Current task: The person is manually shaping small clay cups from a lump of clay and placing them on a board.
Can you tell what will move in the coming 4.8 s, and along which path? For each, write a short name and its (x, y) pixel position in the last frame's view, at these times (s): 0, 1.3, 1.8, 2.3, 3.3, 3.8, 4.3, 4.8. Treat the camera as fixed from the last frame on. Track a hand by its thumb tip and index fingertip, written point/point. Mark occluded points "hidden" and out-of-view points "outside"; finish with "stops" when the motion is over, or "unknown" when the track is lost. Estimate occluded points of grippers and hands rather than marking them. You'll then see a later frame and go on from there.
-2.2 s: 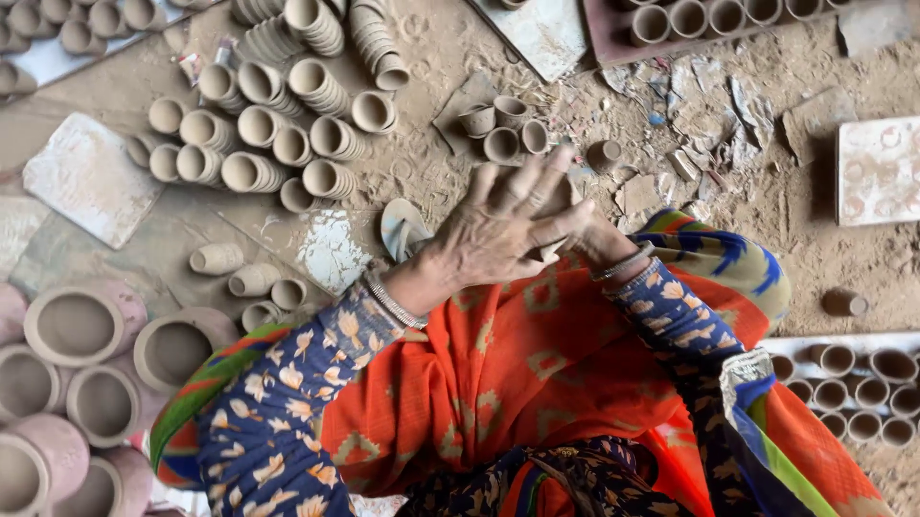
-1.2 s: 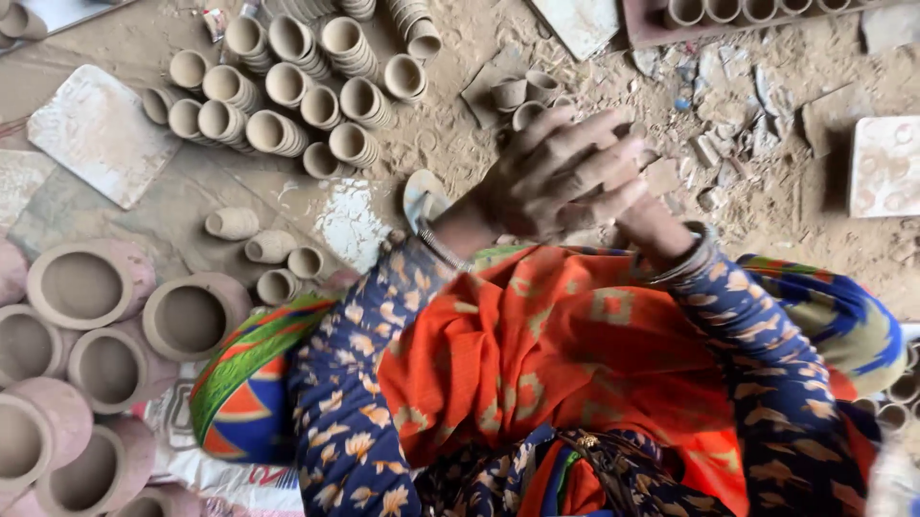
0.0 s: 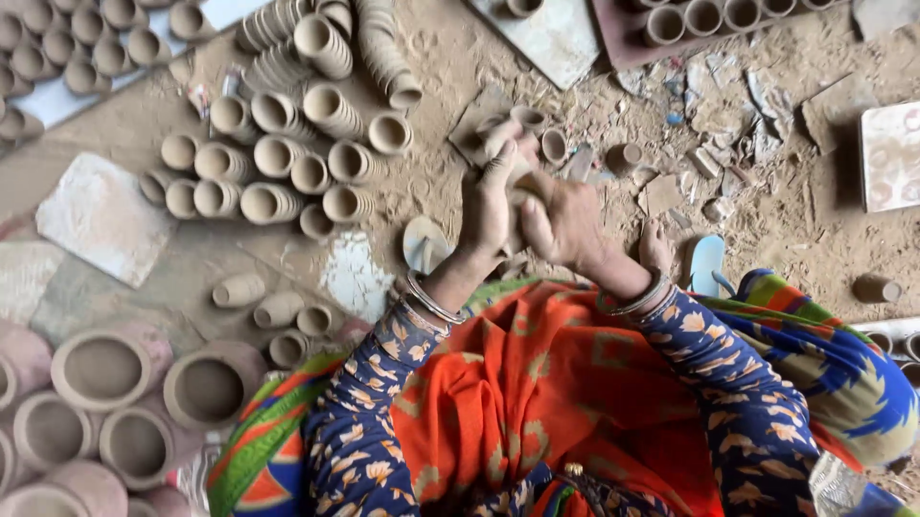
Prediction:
small ribbed clay cup: (526, 190) (504, 202) (527, 205) (556, 209) (549, 193) (551, 210) (549, 188) (542, 178)
dusty piece of sandpaper: (515, 180) (484, 196) (467, 204) (454, 211) (468, 235) (520, 238) (521, 208) (518, 195)
left hand: (512, 141)/(513, 107) (494, 185)/(513, 161) (505, 217)/(514, 175) (437, 165)/(459, 155) (547, 243)/(563, 205) (546, 247)/(550, 219) (539, 228)/(554, 212) (529, 232)/(548, 210)
right hand: (528, 205)/(525, 185) (504, 221)/(503, 211) (497, 230)/(500, 214) (550, 189)/(520, 192) (559, 160)/(534, 170) (579, 173)/(539, 182) (562, 168)/(540, 167) (549, 162)/(534, 154)

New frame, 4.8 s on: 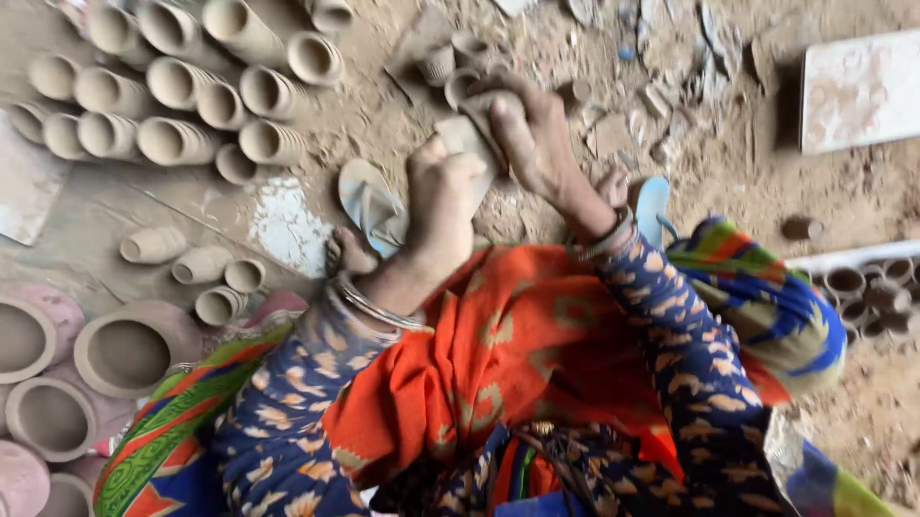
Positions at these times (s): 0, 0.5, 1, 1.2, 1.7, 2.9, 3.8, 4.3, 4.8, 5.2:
small ribbed clay cup: (489, 126) (513, 134) (529, 112) (522, 106) (504, 142) (518, 127) (529, 124) (530, 126) (569, 116) (532, 126)
dusty piece of sandpaper: (463, 146) (442, 124) (502, 132) (485, 109) (439, 146) (504, 160) (416, 113) (498, 126) (480, 105) (522, 177)
left hand: (477, 188)/(496, 163) (489, 163)/(507, 135) (531, 142)/(527, 119) (522, 126)/(528, 122) (494, 190)/(514, 167) (517, 173)/(532, 155) (472, 171)/(481, 122) (529, 148)/(537, 121) (541, 170)/(550, 145) (547, 168)/(556, 157)
right hand: (496, 106)/(478, 97) (530, 74)/(494, 105) (574, 72)/(528, 73) (545, 97)/(530, 59) (524, 105)/(507, 105) (525, 90)/(512, 98) (561, 63)/(507, 95) (554, 92)/(522, 84) (555, 111)/(557, 100) (548, 115)/(532, 106)

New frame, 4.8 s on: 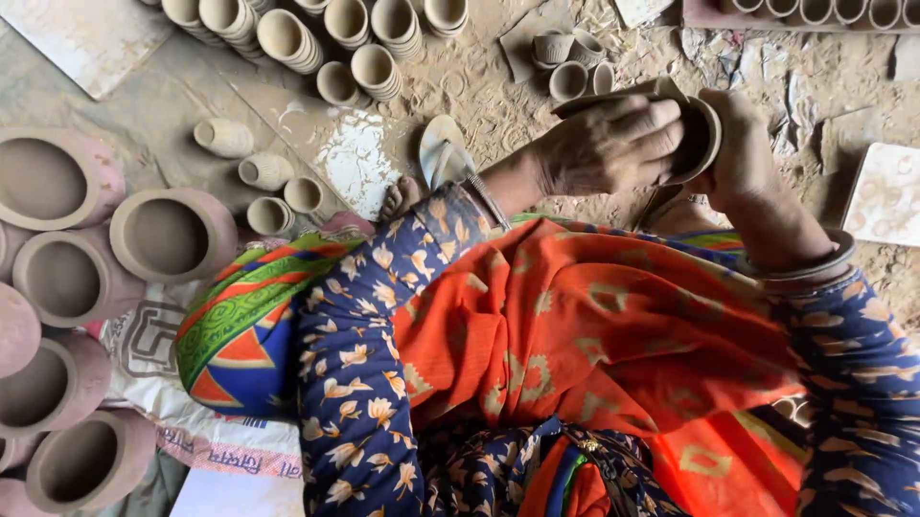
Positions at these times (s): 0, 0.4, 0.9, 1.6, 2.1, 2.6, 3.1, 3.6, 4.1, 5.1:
small ribbed clay cup: (691, 139) (674, 132) (647, 149) (617, 166) (633, 151) (679, 181) (671, 176) (623, 146) (595, 166) (627, 142)
dusty piece of sandpaper: (625, 98) (639, 179) (623, 174) (598, 156) (593, 106) (551, 113) (575, 139) (573, 140) (578, 122) (573, 130)
left hand: (659, 178)/(679, 156) (667, 177)/(683, 169) (643, 168)/(651, 156) (624, 178)/(633, 177) (630, 166)/(636, 156) (557, 127)/(576, 96) (569, 148)/(588, 105) (569, 141)/(583, 102) (570, 135)/(592, 93) (618, 176)/(622, 130)
right hand: (682, 130)/(684, 122) (699, 125)/(680, 113) (666, 129)/(630, 122) (636, 125)/(622, 156) (660, 120)/(629, 127) (688, 126)/(650, 197) (692, 132)/(646, 173) (678, 131)/(625, 119) (601, 200)/(589, 178) (615, 179)/(615, 168)

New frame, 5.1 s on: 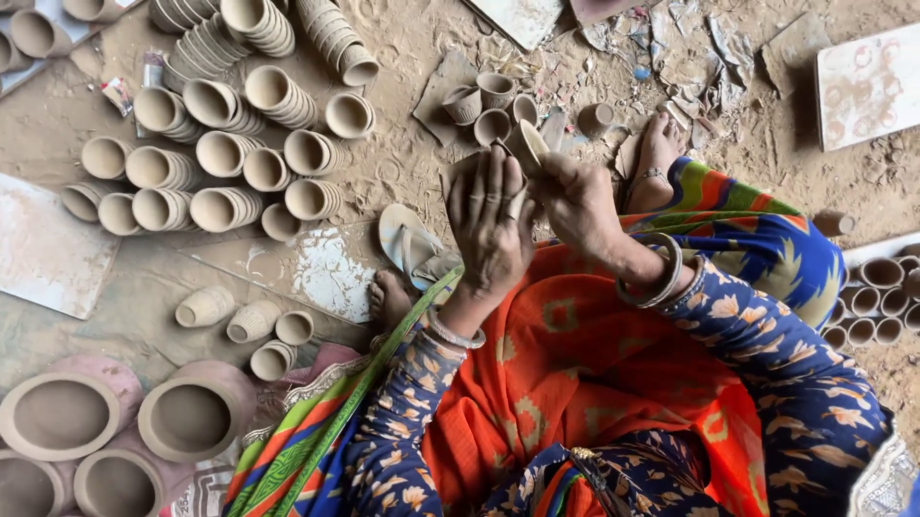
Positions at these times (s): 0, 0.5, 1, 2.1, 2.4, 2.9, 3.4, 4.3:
small ribbed clay cup: (526, 151) (509, 165) (523, 160) (510, 163) (510, 166) (522, 157) (508, 168) (505, 179)
dusty piece of sandpaper: (463, 169) (445, 160) (453, 181) (464, 178) (458, 166) (450, 179) (456, 167) (465, 147)
left hand: (522, 193)/(506, 152) (434, 185)/(450, 128) (531, 213)/(522, 171) (460, 162)/(482, 137) (440, 174)/(468, 130) (520, 208)/(508, 158) (475, 161)/(459, 99) (463, 162)/(448, 109)
right hand: (530, 188)/(526, 178) (531, 196)/(519, 185) (526, 198)/(517, 169) (527, 198)/(517, 175) (522, 209)/(508, 183) (529, 188)/(516, 180) (506, 210)/(506, 205) (504, 207)/(504, 195)

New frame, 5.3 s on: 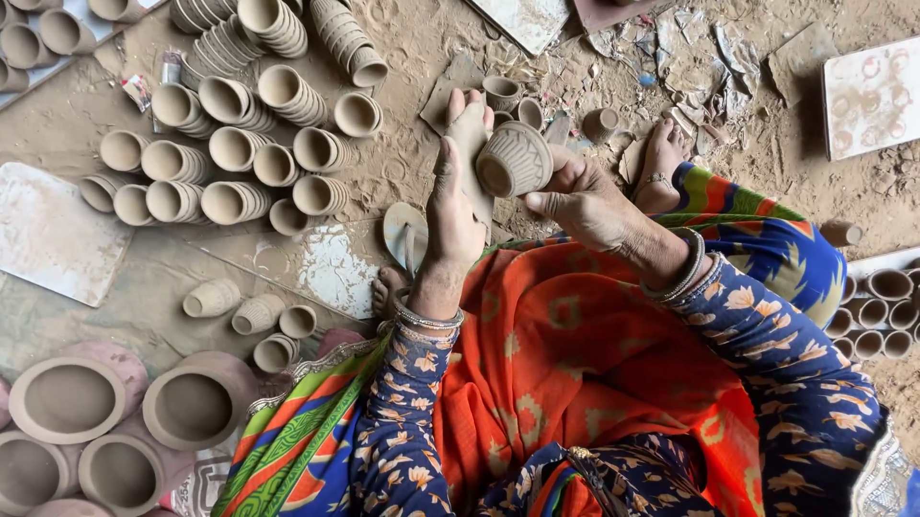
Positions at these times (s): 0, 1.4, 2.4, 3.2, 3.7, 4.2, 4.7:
small ribbed clay cup: (513, 159) (540, 160) (525, 169) (533, 170) (497, 191) (519, 166) (528, 163)
dusty piece of sandpaper: (470, 151) (470, 177) (482, 156) (484, 146) (485, 141) (473, 145) (492, 141)
left hand: (442, 142)/(459, 92) (541, 181)/(522, 132) (464, 165)/(495, 117) (499, 171)/(482, 111) (453, 137)/(466, 95) (448, 145)/(462, 84) (466, 160)/(486, 93)
right hand: (529, 194)/(508, 159) (541, 197)/(534, 170) (543, 205)/(529, 186) (535, 214)/(529, 206) (519, 218)/(517, 208) (537, 194)/(518, 163) (539, 200)/(527, 170)

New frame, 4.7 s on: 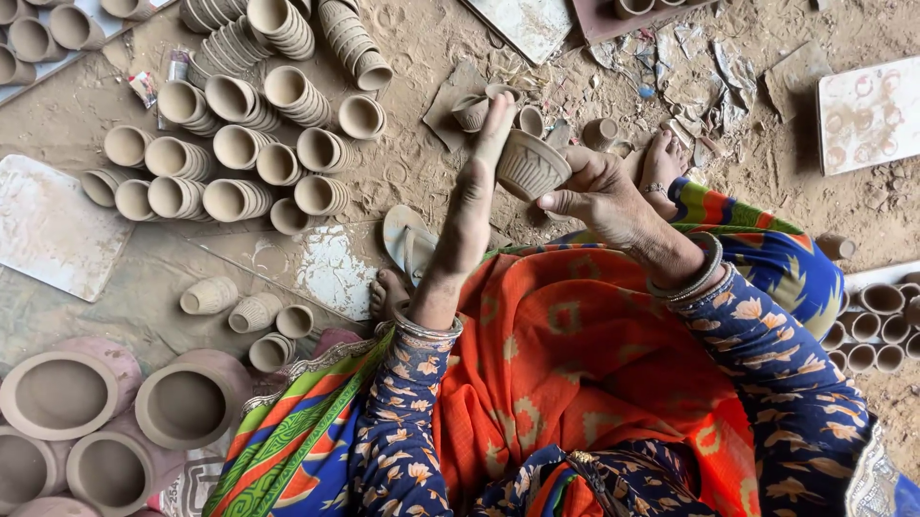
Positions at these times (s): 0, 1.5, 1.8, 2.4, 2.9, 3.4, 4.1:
small ribbed clay cup: (530, 167) (550, 151) (549, 149) (526, 163) (524, 178) (553, 164) (532, 183)
dusty piece of sandpaper: (496, 144) (481, 179) (478, 178) (482, 149) (485, 163) (488, 175) hidden
left hand: (470, 161)/(490, 96) (550, 189)/(533, 143) (543, 187)/(527, 142) (483, 159)/(500, 114) (523, 175)/(511, 118) (549, 192)/(529, 132) (519, 170)/(510, 114)
right hand: (541, 204)/(529, 174) (549, 187)/(540, 161) (544, 179)/(545, 166) (540, 199)/(526, 177) (534, 213)/(524, 192) (545, 206)/(538, 186) (534, 217)/(531, 204)

